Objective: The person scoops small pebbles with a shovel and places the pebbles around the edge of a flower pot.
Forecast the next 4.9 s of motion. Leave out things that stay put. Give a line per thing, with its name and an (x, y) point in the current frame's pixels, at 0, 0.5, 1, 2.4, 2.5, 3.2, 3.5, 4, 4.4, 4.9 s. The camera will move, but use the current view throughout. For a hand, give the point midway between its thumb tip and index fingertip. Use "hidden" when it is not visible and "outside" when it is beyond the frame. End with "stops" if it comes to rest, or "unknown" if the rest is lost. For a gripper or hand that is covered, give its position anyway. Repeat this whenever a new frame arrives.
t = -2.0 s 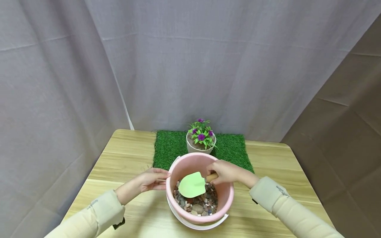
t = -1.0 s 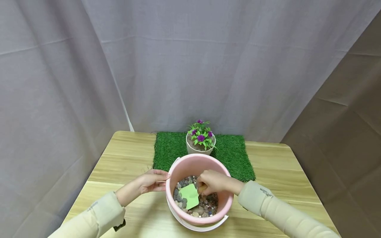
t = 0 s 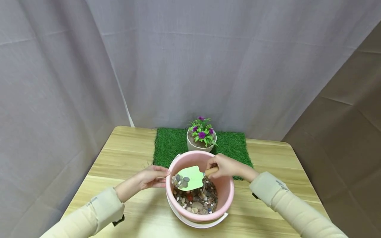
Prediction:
green trowel with wooden handle: (193, 177) (200, 167) (208, 163) (231, 145) (232, 143) (232, 141) (227, 139) (225, 137) (228, 136) (228, 137)
scoop of pebbles: (181, 181) (189, 170) (197, 165) (220, 143) (221, 141) (222, 139) (218, 138) hidden hidden hidden
right hand: (216, 175) (222, 166) (230, 163) (251, 147) (253, 146) (249, 145) (245, 142) (244, 138) (248, 137) (249, 140)

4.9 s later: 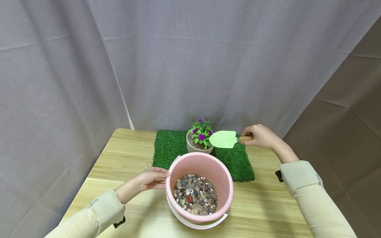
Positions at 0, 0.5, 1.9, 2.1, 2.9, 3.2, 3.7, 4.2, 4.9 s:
green trowel with wooden handle: (227, 139) (209, 162) (202, 186) (200, 186) (193, 188) (193, 184) (192, 179) (197, 169) (210, 156)
scoop of pebbles: hidden hidden hidden hidden (180, 192) (177, 189) (177, 181) (180, 171) (195, 154)
right hand: (248, 141) (233, 160) (219, 179) unknown

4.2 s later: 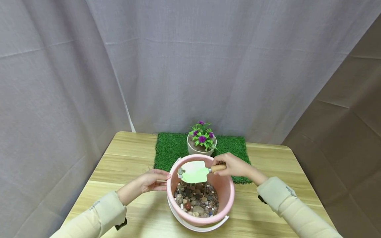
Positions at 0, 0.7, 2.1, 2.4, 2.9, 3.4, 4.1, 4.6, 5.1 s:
green trowel with wooden handle: (198, 171) (211, 157) (228, 146) (226, 144) (227, 137) (217, 134) (204, 190) (200, 190) (195, 195)
scoop of pebbles: (181, 173) (195, 156) (216, 141) (214, 142) hidden hidden hidden hidden hidden
right hand: (220, 171) (233, 160) (246, 150) (243, 147) (244, 141) (238, 141) (221, 183) (217, 184) (216, 188)

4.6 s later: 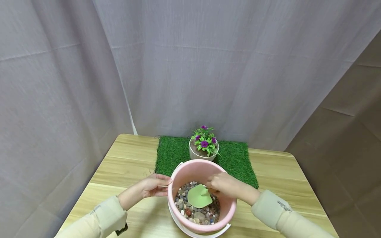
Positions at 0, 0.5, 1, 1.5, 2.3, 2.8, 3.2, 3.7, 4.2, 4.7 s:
green trowel with wooden handle: (201, 195) (197, 200) (194, 197) (194, 195) (200, 183) (206, 175) (215, 167) (228, 159) (234, 155) (232, 152)
scoop of pebbles: hidden hidden (179, 205) (179, 201) (185, 187) (190, 177) (199, 167) (212, 157) (221, 150) (219, 147)
right hand: (219, 190) (218, 194) (215, 193) (216, 191) (223, 182) (229, 176) (237, 169) (248, 164) (253, 160) (250, 157)

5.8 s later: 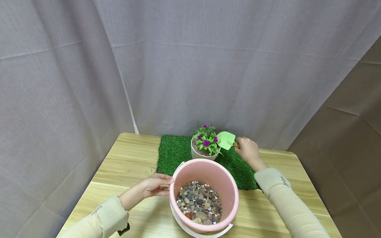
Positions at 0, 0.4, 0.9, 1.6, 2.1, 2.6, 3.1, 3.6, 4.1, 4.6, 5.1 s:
green trowel with wooden handle: (227, 141) (233, 138) (234, 134) (218, 148) (213, 163) (206, 182) (205, 190) (198, 194) (198, 197) (195, 197) (196, 191)
scoop of pebbles: hidden hidden hidden hidden hidden hidden hidden hidden (186, 200) (182, 200) (182, 194)
right hand: (245, 146) (251, 145) (253, 141) (239, 154) (235, 165) (230, 180) (227, 187) (219, 189) (217, 193) (215, 193) (220, 188)

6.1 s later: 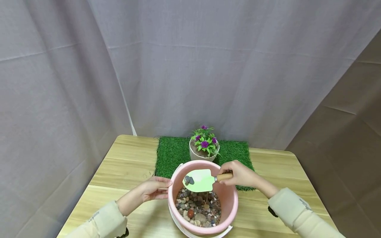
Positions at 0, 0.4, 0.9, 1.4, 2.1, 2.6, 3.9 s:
green trowel with wooden handle: (202, 180) (207, 173) (219, 163) (233, 160) (234, 168) (227, 165) (223, 155)
scoop of pebbles: (189, 180) (194, 172) (205, 159) (219, 154) (221, 163) (214, 160) hidden
right hand: (226, 180) (230, 174) (241, 166) (253, 164) (253, 172) (244, 170) (243, 156)

